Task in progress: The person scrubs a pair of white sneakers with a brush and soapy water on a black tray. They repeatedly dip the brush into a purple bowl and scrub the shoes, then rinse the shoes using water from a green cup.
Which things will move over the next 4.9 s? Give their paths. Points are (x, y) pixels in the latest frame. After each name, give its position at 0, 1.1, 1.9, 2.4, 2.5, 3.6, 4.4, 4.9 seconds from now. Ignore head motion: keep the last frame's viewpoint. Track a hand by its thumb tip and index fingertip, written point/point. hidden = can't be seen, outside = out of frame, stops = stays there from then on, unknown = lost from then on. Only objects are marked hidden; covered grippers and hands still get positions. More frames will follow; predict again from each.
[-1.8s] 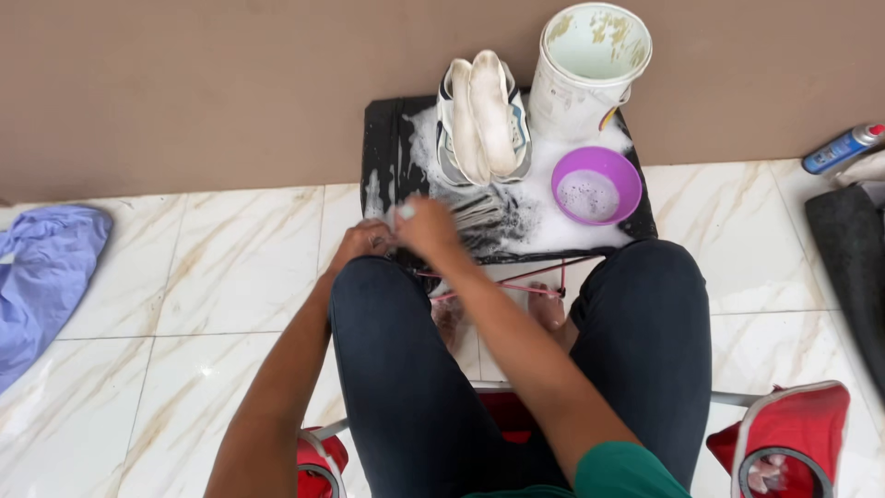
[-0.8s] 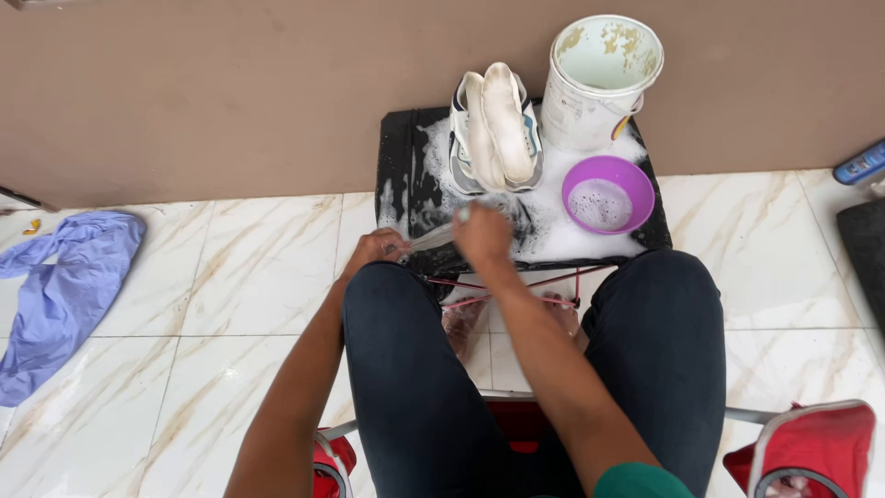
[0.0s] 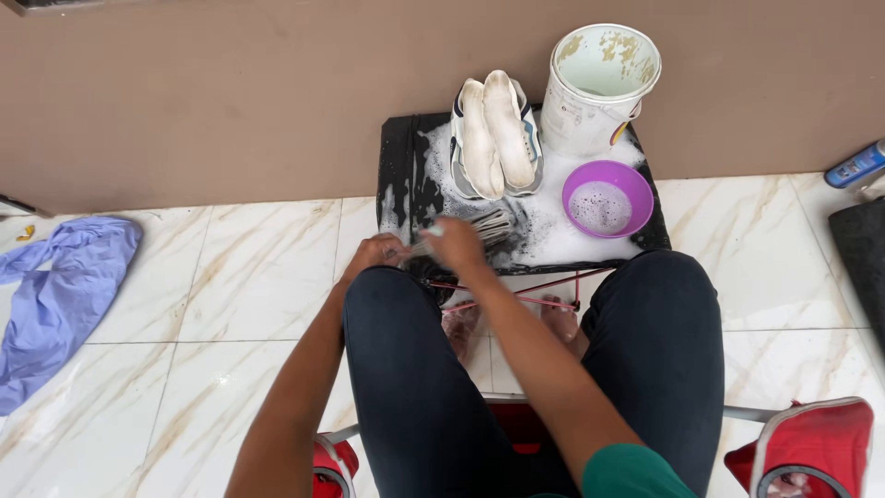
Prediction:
light blue scrub brush: (437, 232) (419, 234) (510, 205) (501, 210) (515, 205) (504, 212) (441, 219) (480, 211)
bunch of white shoelaces: (481, 228) (469, 228) (454, 233) (454, 236) (460, 235) (457, 237) (480, 225) (442, 239)
right hand: (420, 239)/(430, 228) (406, 232)/(417, 231) (502, 207)/(515, 204) (491, 211)/(503, 210) (501, 205)/(514, 205) (494, 216)/(507, 212) (427, 222)/(437, 218) (470, 206)/(485, 201)

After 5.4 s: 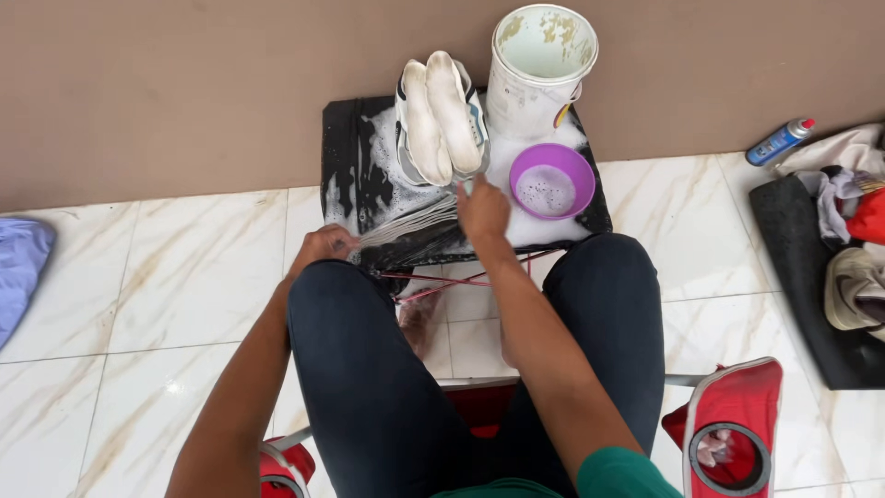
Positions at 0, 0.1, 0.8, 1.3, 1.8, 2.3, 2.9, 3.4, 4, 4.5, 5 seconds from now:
light blue scrub brush: (470, 188) (418, 199) (358, 228) (395, 212) (426, 208) (453, 196) (556, 185) hidden hidden (573, 182) (573, 182)
bunch of white shoelaces: (411, 223) (392, 230) (423, 220) (386, 234) (395, 230) (405, 228) (425, 212) (406, 228) (413, 228) (477, 170) (423, 203)
left hand: (355, 242)/(357, 243) (356, 244)/(358, 242) (355, 243)/(356, 244) (354, 244)/(354, 245) (358, 242)/(357, 243) (357, 244)/(357, 243) (427, 203)/(415, 194) (462, 212)/(458, 207) (475, 212)/(476, 206) (460, 118)/(472, 106) (387, 195)/(387, 193)
right hand: (455, 191)/(471, 188) (407, 198)/(422, 192) (338, 227)/(357, 226) (378, 211)/(394, 211) (411, 207)/(427, 207) (445, 200)/(457, 201) (544, 165)/(562, 162) (562, 146)/(572, 134) (539, 162)/(537, 156) (470, 196)/(464, 189) (455, 206)/(444, 203)

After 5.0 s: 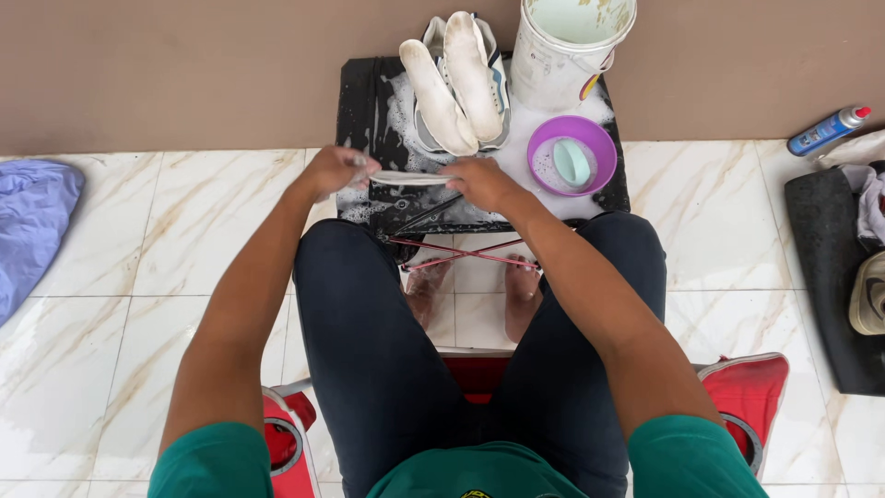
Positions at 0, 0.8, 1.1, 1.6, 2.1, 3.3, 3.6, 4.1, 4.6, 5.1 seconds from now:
light blue scrub brush: (571, 162) (559, 141) (432, 157) (452, 170) (448, 180) (479, 173) (361, 201) (349, 212) (349, 203) (410, 191)
bunch of white shoelaces: (411, 178) (409, 191) (406, 190) (406, 196) (398, 198) (397, 201) (428, 198) (413, 209) (414, 205) (380, 214)
left hand: (373, 167)/(375, 165) (374, 193)/(378, 158) (381, 191)/(383, 186) (376, 197)/(367, 200) (364, 207)/(355, 208) (357, 211)/(354, 214) (353, 216)/(352, 218) (349, 216)/(339, 225) (342, 225)/(342, 227) (339, 224)/(339, 227)
right hand: (444, 183)/(434, 179) (555, 136)/(574, 135) (414, 163)/(431, 158) (445, 170)/(460, 172) (438, 180)/(452, 173) (474, 175)/(490, 173) (351, 197)/(363, 188) (335, 207)/(353, 208) (333, 201)/(348, 199) (399, 188)/(417, 183)

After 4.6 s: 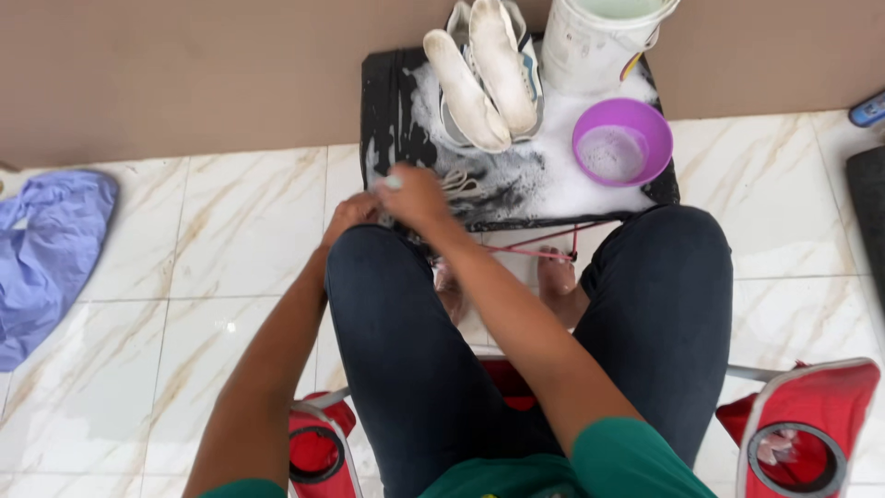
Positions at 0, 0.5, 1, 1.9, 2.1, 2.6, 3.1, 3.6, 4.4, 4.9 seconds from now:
light blue scrub brush: (393, 184) (453, 170) (493, 168) (407, 186) (403, 184) (453, 180) (510, 172) (472, 185) (483, 177) (428, 196)
bunch of white shoelaces: (454, 185) (421, 195) (433, 189) (467, 202) (460, 199) (421, 198) (437, 198) (430, 193) (432, 190) (412, 202)
right hand: (376, 183)/(390, 181) (441, 167)/(458, 162) (488, 165)/(501, 161) (397, 184)/(410, 175) (393, 186)/(403, 179) (438, 178)/(454, 169) (501, 172)/(515, 164) (457, 189)/(465, 172) (482, 172)/(493, 180) (425, 195)/(438, 201)

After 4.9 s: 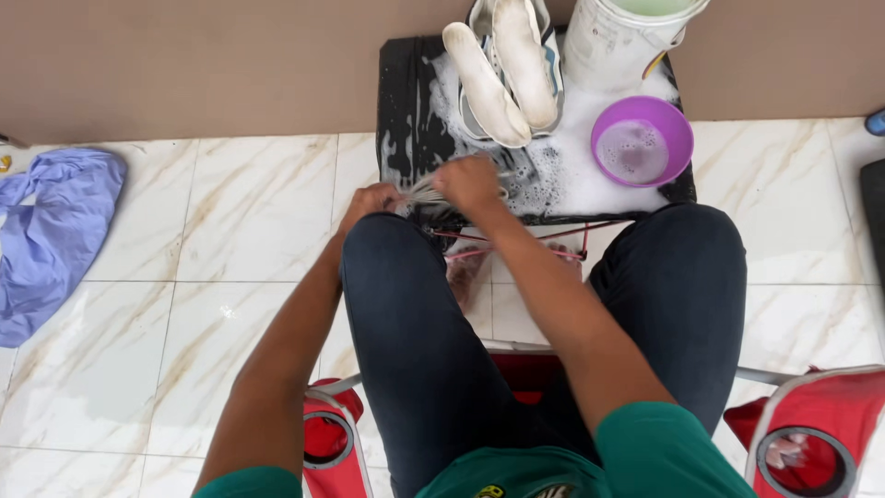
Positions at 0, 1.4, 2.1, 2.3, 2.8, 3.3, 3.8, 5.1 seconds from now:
light blue scrub brush: (440, 181) (635, 157) (660, 142) stops
bunch of white shoelaces: (422, 188) (454, 180) (451, 176) (481, 171) (500, 170) (498, 186) (501, 174) (461, 181)
left hand: (396, 199)/(400, 199) (412, 178)/(409, 174) (476, 176)/(468, 158) (490, 172)/(486, 160) (495, 172)/(496, 156) (482, 201)/(475, 187) (493, 169)/(495, 169) (422, 174)/(422, 174)
right hand: (435, 181)/(447, 188) (604, 110)/(612, 119) (575, 125)/(595, 113) (517, 161)/(516, 136) (513, 176)/(513, 158) (517, 185)/(509, 170) (514, 173)/(509, 174) (517, 168)/(520, 161)

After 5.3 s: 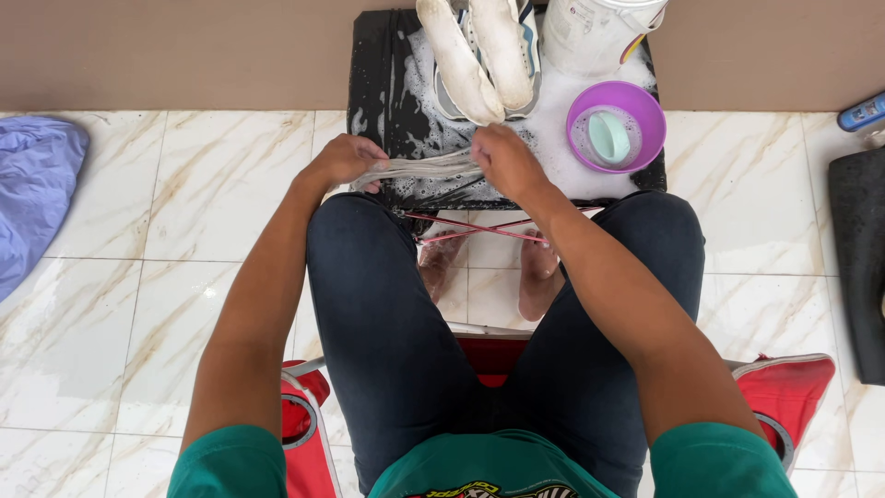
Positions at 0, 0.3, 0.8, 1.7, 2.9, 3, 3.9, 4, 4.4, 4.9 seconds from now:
light blue scrub brush: (608, 136) (608, 136) (608, 136) (603, 129) (496, 135) (434, 143) (509, 141) (483, 136) (478, 154) (449, 154)
bunch of white shoelaces: (423, 167) (422, 169) (431, 170) (463, 163) (456, 166) (491, 172) (453, 165) (440, 166) (438, 169) (420, 158)
left hand: (391, 166)/(387, 162) (386, 167)/(386, 162) (382, 166)/(384, 161) (438, 170)/(435, 158) (434, 171)/(429, 176) (434, 160)/(427, 171) (411, 164)/(406, 171) (413, 167)/(409, 172) (411, 168)/(408, 175) (407, 170)/(404, 175)
right hand: (476, 154)/(473, 155) (472, 172)/(475, 167) (492, 154)/(497, 150) (595, 124)/(610, 120) (476, 137)/(494, 129) (416, 142)/(432, 138) (498, 138)/(513, 140) (468, 131)/(486, 126) (464, 153)/(480, 152) (433, 154)/(448, 148)

